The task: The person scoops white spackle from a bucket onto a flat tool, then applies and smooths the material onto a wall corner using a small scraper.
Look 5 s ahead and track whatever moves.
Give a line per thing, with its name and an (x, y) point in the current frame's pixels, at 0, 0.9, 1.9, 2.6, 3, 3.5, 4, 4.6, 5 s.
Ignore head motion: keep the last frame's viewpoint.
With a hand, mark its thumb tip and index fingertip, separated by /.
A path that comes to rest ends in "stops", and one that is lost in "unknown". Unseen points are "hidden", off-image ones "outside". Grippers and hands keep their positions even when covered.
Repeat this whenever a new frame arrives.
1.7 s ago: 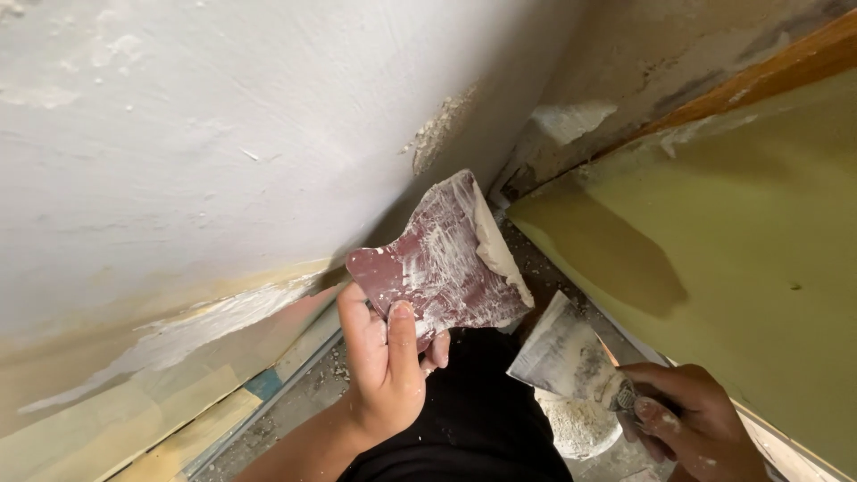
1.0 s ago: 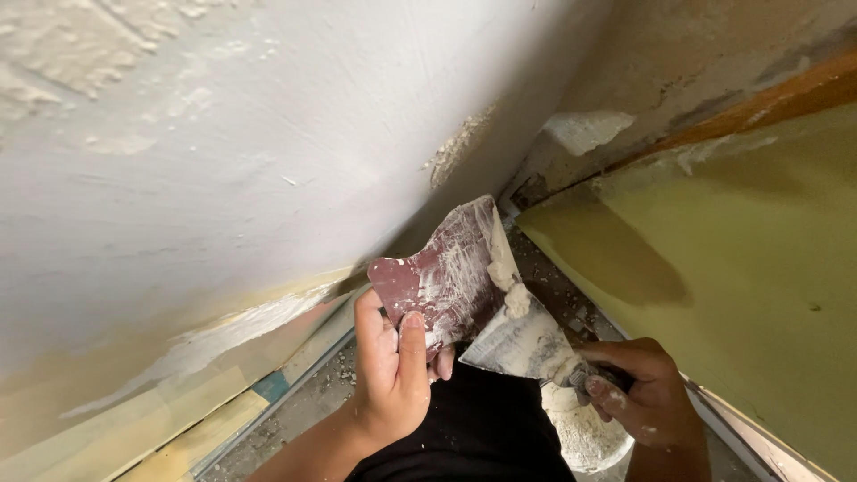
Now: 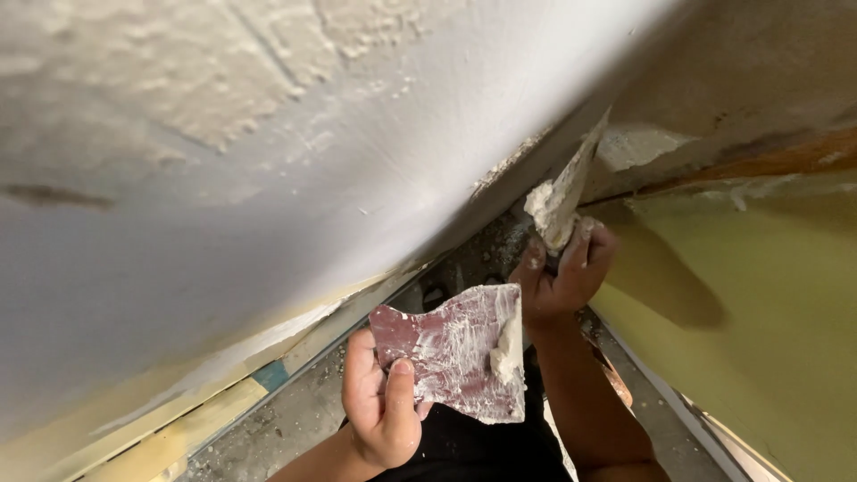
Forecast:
maroon plastic spreader: (455, 352) (462, 356) (476, 366) (476, 364) (477, 369) (485, 371) (491, 372) (488, 366) (477, 364)
metal putty knife: (562, 208) (534, 200) (515, 207) (527, 198) (530, 204) (530, 191) (522, 199) (529, 191) (534, 186)
left hand: (403, 361)/(405, 330) (406, 362)/(410, 335) (418, 372)/(427, 345) (422, 368)/(427, 342) (423, 373)/(431, 346) (429, 377)/(433, 345) (435, 377)/(439, 344) (432, 371)/(438, 341) (425, 372)/(428, 341)
right hand: (542, 243)/(582, 217) (514, 225)/(536, 227) (498, 247)/(516, 225) (503, 250)/(518, 225) (516, 270)/(529, 245) (514, 271)/(524, 244) (520, 277)/(526, 249) (527, 277)/(530, 249) (557, 249)/(544, 242)

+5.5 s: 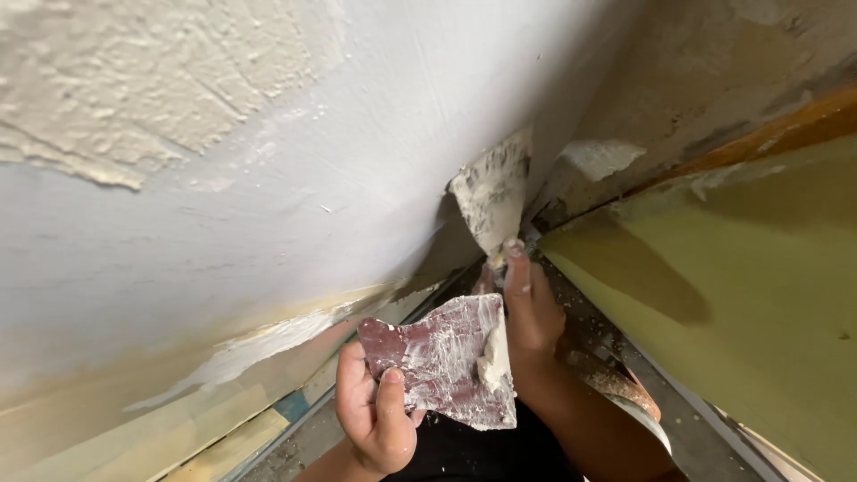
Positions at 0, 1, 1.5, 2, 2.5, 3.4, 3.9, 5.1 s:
maroon plastic spreader: (443, 360) (461, 330) (463, 336) (479, 293) (483, 291) (457, 314) (431, 347) (438, 348)
metal putty knife: (494, 206) (543, 305) (581, 322) (609, 350) (545, 345) (603, 272) (512, 191) (486, 186)
left hand: (391, 370)/(396, 340) (415, 332)/(427, 304) (406, 338)/(420, 309) (455, 341)/(445, 314) (466, 352)/(454, 316) (416, 334)/(415, 303) (386, 358)/(389, 324) (388, 360)/(393, 327)
right hand: (497, 266)/(504, 260) (587, 343)/(586, 311) (609, 366)/(613, 329) (661, 404)/(611, 392) (606, 387)/(578, 370) (639, 331)/(638, 307) (502, 245)/(528, 222) (478, 231)/(499, 225)

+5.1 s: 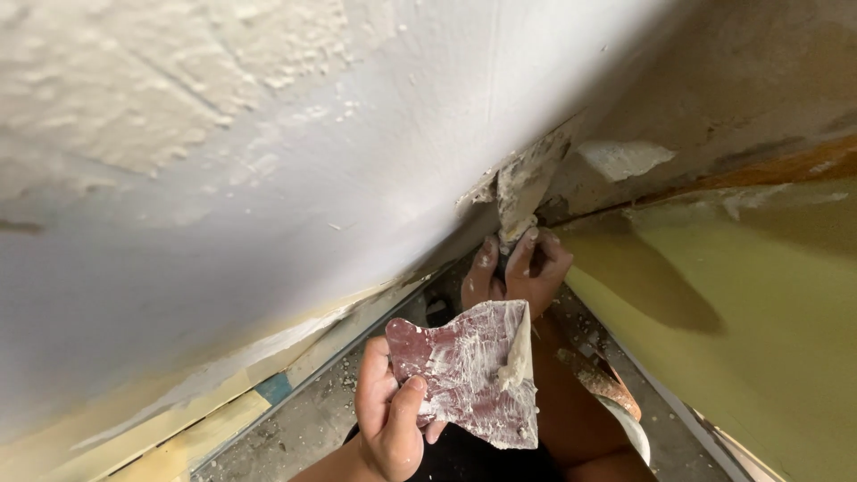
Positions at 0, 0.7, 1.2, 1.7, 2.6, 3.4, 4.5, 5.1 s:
maroon plastic spreader: (469, 368) (464, 370) (466, 371) (463, 359) (523, 381) (504, 359) (502, 425) (478, 431)
metal putty knife: (522, 195) (509, 216) (503, 224) (506, 233) (515, 226) (516, 198) (536, 249) (497, 249)
left hand: (415, 377)/(422, 342) (413, 377)/(420, 343) (411, 380)/(419, 341) (413, 367)/(418, 334) (457, 380)/(465, 337) (422, 381)/(429, 331) (429, 427)/(441, 383) (410, 434)/(426, 393)
right hand: (511, 242)/(532, 237) (512, 255)/(531, 247) (512, 265)/(514, 259) (524, 275)/(514, 270) (548, 288)/(542, 276) (523, 267)/(524, 249) (529, 329)/(542, 305) (507, 321)/(529, 297)

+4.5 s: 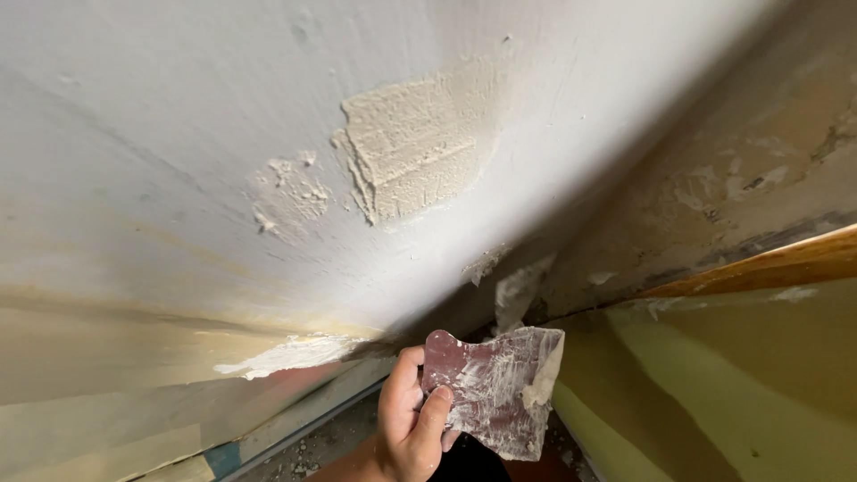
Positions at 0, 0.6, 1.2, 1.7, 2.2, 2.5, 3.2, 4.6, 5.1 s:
maroon plastic spreader: (493, 386) (474, 398) (459, 371) (475, 387) (471, 369) (473, 366) (458, 382) (456, 373) (459, 372)
metal putty knife: (516, 297) (489, 292) (582, 389) (549, 447) (552, 454) (525, 430) (604, 409) (508, 291) (494, 284)
left hand: (444, 386)/(454, 357) (426, 398)/(440, 370) (416, 379)/(422, 351) (433, 394)/(443, 366) (436, 397)/(436, 363) (440, 401)/(441, 366) (413, 399)/(417, 364) (414, 386)/(417, 351) (416, 385)/(421, 354)
right hand: (508, 356)/(518, 340) (492, 347)/(510, 329) (593, 432)/(592, 394) (628, 476)/(594, 452) outside/(605, 471) (589, 481)/(572, 443) (627, 457)/(622, 425) (507, 327)/(504, 327) (493, 326)/(491, 325)

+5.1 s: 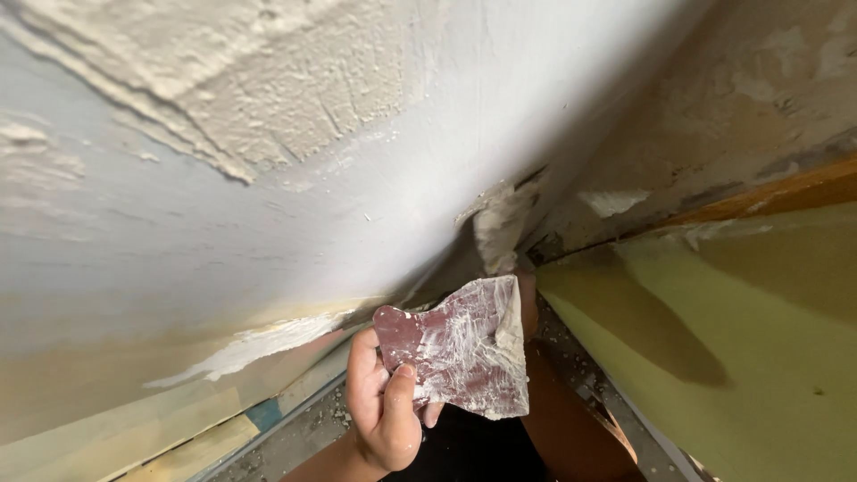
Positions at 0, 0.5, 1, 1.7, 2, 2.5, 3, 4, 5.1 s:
maroon plastic spreader: (457, 347) (453, 364) (431, 391) (465, 419) (482, 415) (538, 412) (596, 424) (481, 360) (472, 390)
metal putty knife: (501, 232) (485, 240) (488, 250) (487, 257) (497, 241) (505, 238) (498, 241) (518, 206) (492, 231)
left hand: (407, 366)/(410, 330) (396, 377)/(407, 343) (374, 400)/(386, 365) (401, 429)/(415, 385) (414, 420)/(431, 376) (457, 407)/(476, 358) (509, 404)/(537, 363) (386, 379)/(407, 330) (400, 392)/(421, 347)
right hand: (503, 279)/(501, 278) (479, 320)/(480, 312) (459, 336)/(464, 324) (483, 332)/(485, 318) (493, 330)/(494, 314) (496, 299)/(496, 283) (566, 356)/(554, 339) (501, 277)/(507, 259) (501, 296)/(511, 280)

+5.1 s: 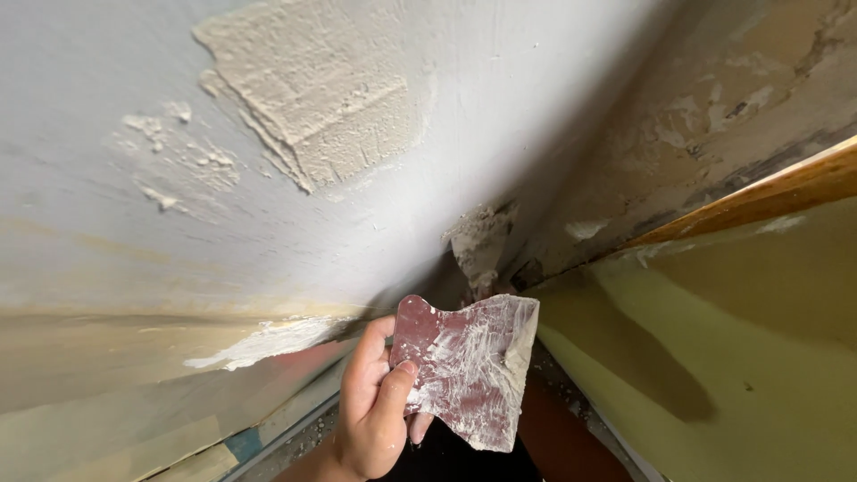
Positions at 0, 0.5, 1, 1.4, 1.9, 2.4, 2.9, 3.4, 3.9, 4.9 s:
maroon plastic spreader: (467, 361) (456, 376) (448, 374) (470, 380) (448, 374) (447, 340) (446, 351) (467, 361) (453, 354) (458, 353)
metal putty knife: (482, 250) (480, 278) (500, 283) (545, 344) (557, 382) (517, 398) (506, 372) (536, 276) (512, 256) (514, 263)
left hand: (409, 362)/(427, 327) (402, 374)/(417, 339) (398, 380)/(411, 348) (420, 374)/(436, 346) (389, 377)/(405, 341) (414, 387)/(413, 354) (415, 384)/(418, 354) (419, 370)/(428, 340) (408, 363)/(415, 334) (412, 363)/(419, 336)
right hand: (489, 306)/(497, 294) (487, 328)/(495, 315) (505, 340)/(513, 317) (563, 394)/(568, 358) (587, 422)/(603, 395) (567, 454)/(548, 468) (558, 419)/(535, 393) (552, 322)/(566, 302) (514, 303)/(524, 292) (523, 295)/(508, 300)

